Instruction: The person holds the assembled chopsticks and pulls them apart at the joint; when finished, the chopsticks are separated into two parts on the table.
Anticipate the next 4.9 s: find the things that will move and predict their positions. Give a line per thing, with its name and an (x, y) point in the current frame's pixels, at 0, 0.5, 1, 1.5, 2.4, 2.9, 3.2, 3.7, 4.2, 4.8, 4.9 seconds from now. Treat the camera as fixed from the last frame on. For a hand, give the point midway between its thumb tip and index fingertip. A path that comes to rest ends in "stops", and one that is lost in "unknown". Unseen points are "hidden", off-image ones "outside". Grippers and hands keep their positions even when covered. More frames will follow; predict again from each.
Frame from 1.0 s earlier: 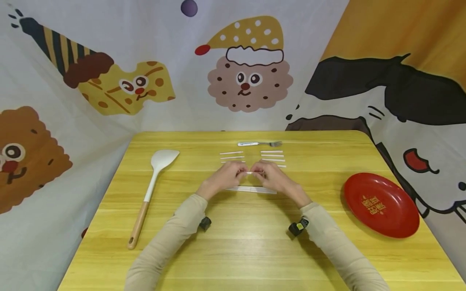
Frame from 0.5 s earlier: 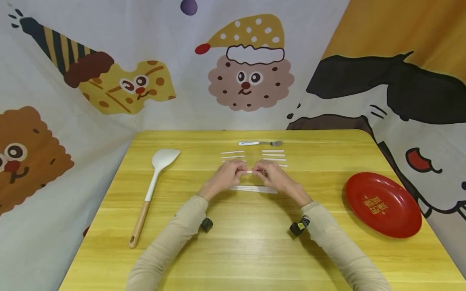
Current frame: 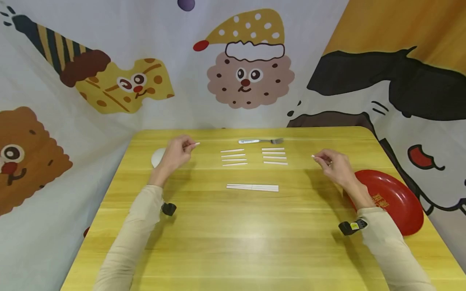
white chopstick tip half: (227, 163) (213, 155) (231, 158) (236, 164) (237, 170) stops
white chopstick handle half: (320, 159) (296, 161) (280, 164) (276, 166) (274, 169) (274, 170) (278, 170) stops
right hand: (315, 159) (294, 160) (279, 162) (273, 166) (270, 169) (270, 169) (271, 167) (264, 174) (260, 184) stops

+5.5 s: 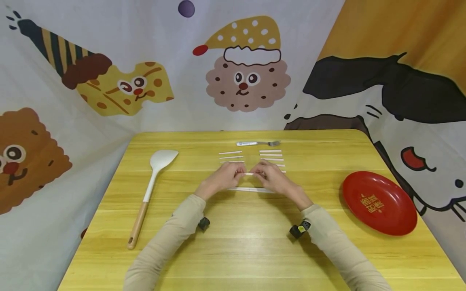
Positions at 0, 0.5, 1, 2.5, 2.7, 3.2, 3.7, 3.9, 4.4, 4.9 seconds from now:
white chopstick tip half: (239, 174) (237, 171) (172, 145) (229, 170) (233, 173) (234, 177) stops
white chopstick handle half: (259, 174) (257, 172) (301, 164) (274, 174) (273, 175) (272, 176) (272, 177) (276, 177) stops
left hand: (246, 176) (241, 173) (178, 147) (231, 172) (234, 173) (239, 177) (239, 178) (239, 177) (240, 182) (242, 190)
right hand: (253, 175) (251, 173) (297, 164) (272, 175) (270, 176) (268, 177) (268, 177) (268, 176) (259, 183) (256, 189)

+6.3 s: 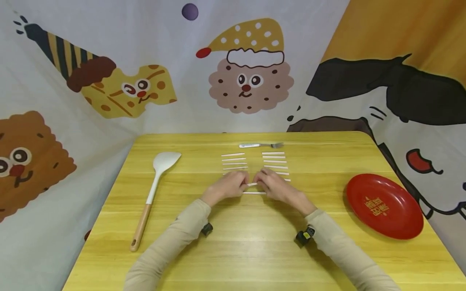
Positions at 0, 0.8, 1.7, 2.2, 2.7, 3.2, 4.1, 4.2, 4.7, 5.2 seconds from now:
white chopstick tip half: (241, 186) (240, 178) (240, 177) (218, 170) (198, 164) (219, 169) (236, 180) (236, 181) stops
white chopstick handle half: (262, 183) (261, 178) (261, 176) (283, 171) (303, 166) (290, 172) (277, 182) stops

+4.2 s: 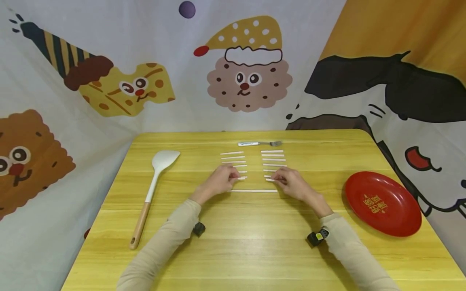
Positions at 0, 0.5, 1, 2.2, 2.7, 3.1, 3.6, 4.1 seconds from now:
white chopstick tip half: (240, 191) (240, 191) (240, 191) (241, 184) (240, 184) (226, 179) (210, 172) hidden
white chopstick handle half: (264, 191) (264, 191) (264, 191) (263, 184) (261, 184) (274, 180) (289, 175) hidden
left hand: (239, 180) (239, 183) (241, 183) (249, 187) (248, 185) unknown
right hand: (274, 181) (273, 182) (270, 182) (259, 186) (255, 186) unknown

